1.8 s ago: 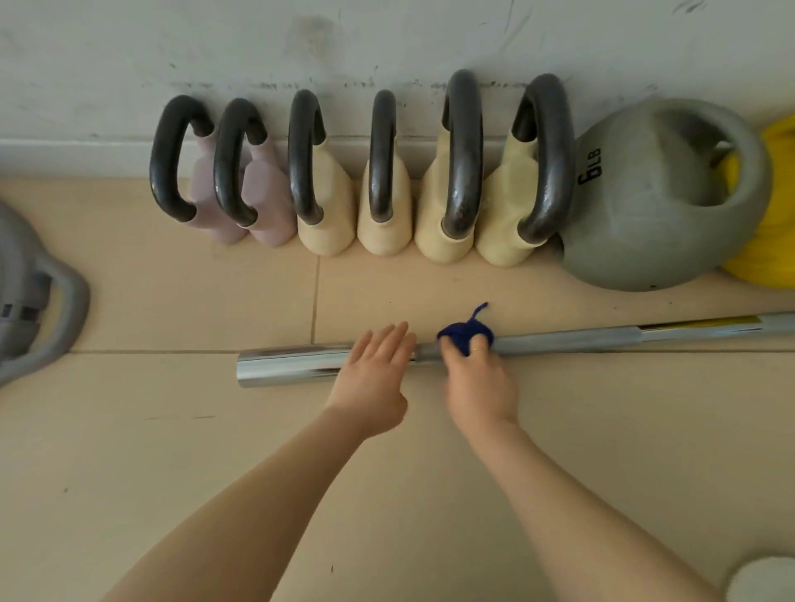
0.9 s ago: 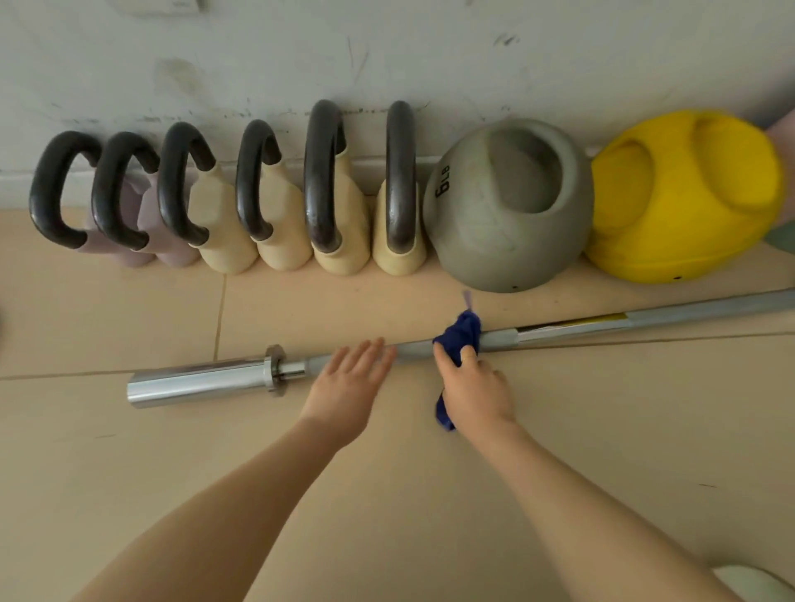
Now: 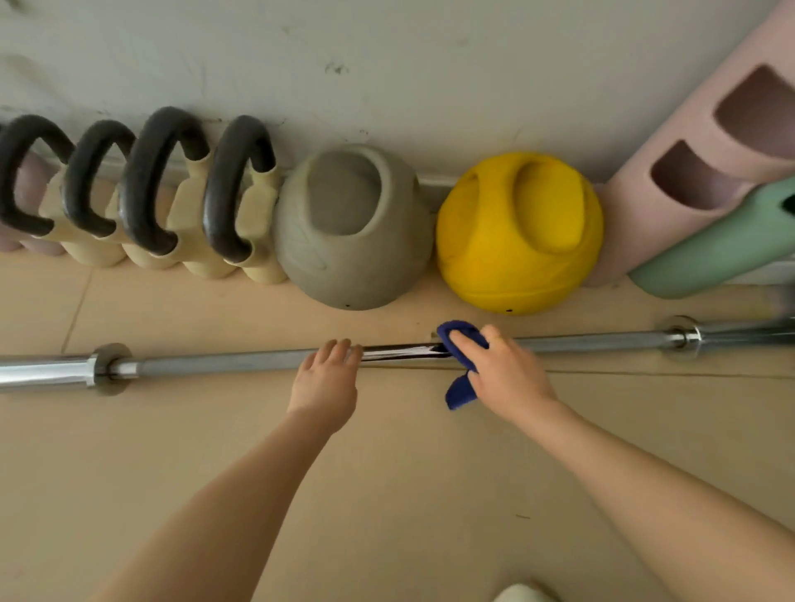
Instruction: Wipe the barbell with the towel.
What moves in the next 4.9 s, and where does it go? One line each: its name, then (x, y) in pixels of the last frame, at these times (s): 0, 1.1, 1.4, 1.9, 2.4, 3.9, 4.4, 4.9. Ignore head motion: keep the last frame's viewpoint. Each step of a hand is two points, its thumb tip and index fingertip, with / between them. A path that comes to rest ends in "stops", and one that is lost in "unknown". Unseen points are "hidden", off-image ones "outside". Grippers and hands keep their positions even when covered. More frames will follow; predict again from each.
silver barbell: (404, 353) (411, 359) (409, 369) (414, 376) (431, 360) (416, 392) (417, 411) (417, 415)
dark blue towel: (461, 351) (544, 346) (507, 359) (594, 360) (657, 341) (550, 363) (534, 385) (532, 394)
left hand: (346, 372)/(360, 335) (455, 354)/(452, 343) (458, 368)/(451, 347) (452, 392)/(451, 371) (501, 367)/(508, 331) (467, 390)/(464, 374) (463, 401)/(464, 400) (467, 410)/(467, 400)
right hand: (468, 367)/(452, 331) (556, 340)/(546, 332) (507, 375)/(503, 346) (615, 372)/(611, 347) (643, 372)/(647, 339) (543, 395)/(534, 377) (530, 430)/(521, 421) (527, 433)/(523, 401)

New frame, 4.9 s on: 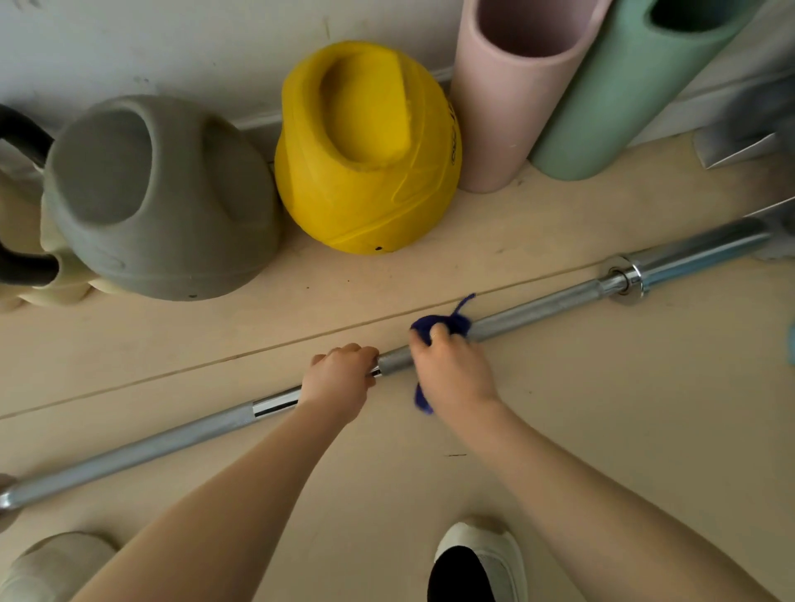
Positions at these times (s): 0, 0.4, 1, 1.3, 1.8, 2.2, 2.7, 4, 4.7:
silver barbell: (317, 389) (316, 385) (313, 368) (317, 364) (311, 339) (299, 325) (295, 316) (300, 316) (299, 304)
dark blue towel: (436, 331) (491, 307) (560, 273) (564, 272) (536, 254) (529, 233) (441, 269) (467, 262) (465, 243)
left hand: (371, 367)/(373, 357) (369, 365)/(374, 352) (361, 347)/(374, 316) (383, 371)/(387, 340) (380, 313)/(382, 289) (363, 321)/(358, 295) (354, 297)/(344, 275) (356, 316)/(369, 285) (360, 308)/(377, 279)
right hand: (436, 374)/(429, 341) (509, 344)/(497, 319) (552, 298)/(547, 265) (567, 296)/(567, 260) (531, 291)/(521, 253) (519, 273)/(510, 237) (447, 305)/(435, 265) (483, 280)/(485, 234) (484, 240)/(515, 216)

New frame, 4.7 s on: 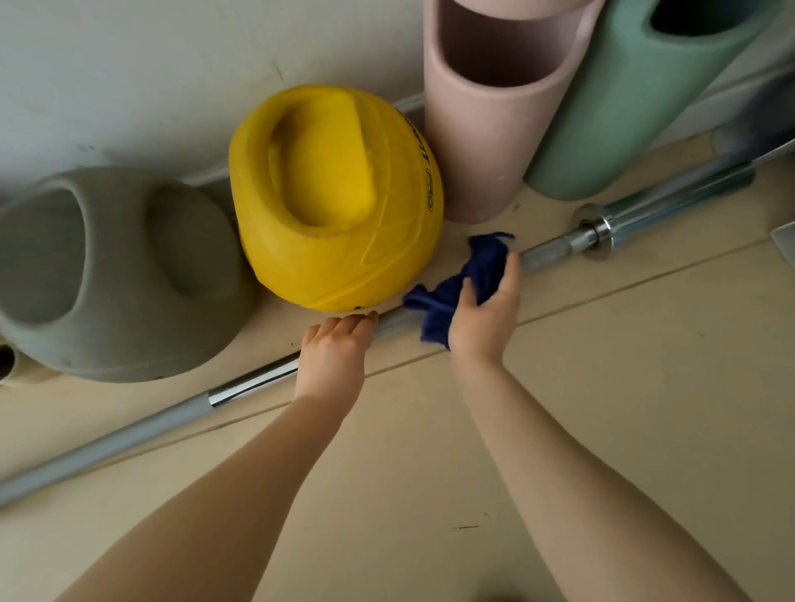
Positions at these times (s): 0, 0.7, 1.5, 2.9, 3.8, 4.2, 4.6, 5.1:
silver barbell: (280, 370) (286, 364) (299, 383) (319, 427) (298, 436) (306, 423) (316, 418) (340, 385)
dark blue towel: (460, 285) (480, 263) (389, 334) (478, 355) (535, 355) (474, 370) (408, 395) (351, 437)
left hand: (349, 366)/(365, 332) (357, 330)/(369, 303) (342, 369)/(343, 354) (360, 425)/(372, 386) (431, 398)/(431, 377) (425, 393)/(409, 347) (367, 415)/(351, 381) (342, 426)/(343, 350)
right hand: (480, 282)/(514, 251) (498, 282)/(505, 248) (407, 336)/(405, 317) (486, 389)/(470, 355) (558, 361)/(532, 343) (489, 398)/(468, 350) (432, 429)/(404, 375) (342, 444)/(313, 416)

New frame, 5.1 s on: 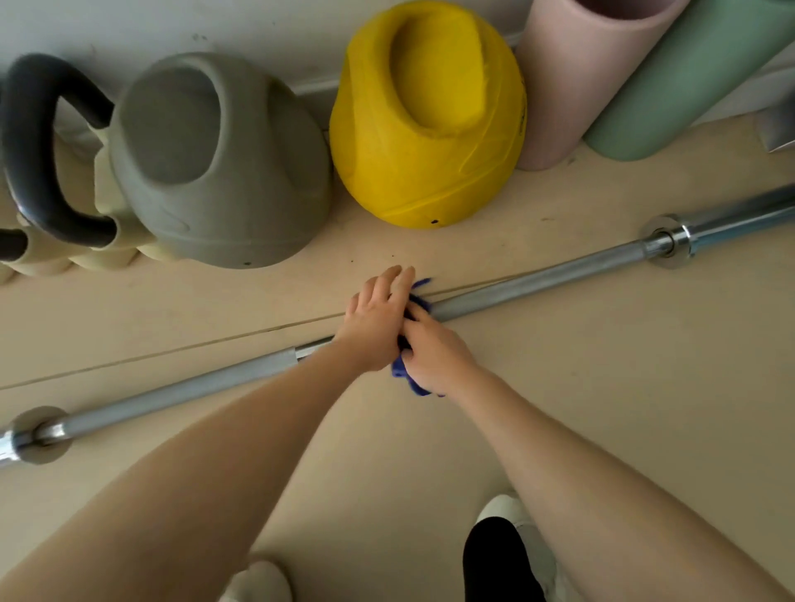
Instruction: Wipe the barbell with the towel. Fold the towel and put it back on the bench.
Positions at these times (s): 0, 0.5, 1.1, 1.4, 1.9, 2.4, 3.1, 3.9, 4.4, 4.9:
dark blue towel: (409, 341) (374, 347) (375, 350) (384, 372) (408, 300) (572, 361) hidden hidden hidden hidden
left hand: (399, 333)/(407, 266) (342, 301)/(356, 303) (300, 311)/(296, 309) (294, 339)/(318, 354) (392, 361)/(360, 327) (538, 400)/(485, 369) unknown
right hand: (401, 345)/(375, 321) (381, 315)/(379, 323) (409, 305)/(400, 291) (431, 304)/(401, 312) (469, 249)/(398, 265) (692, 348)/(639, 326) unknown

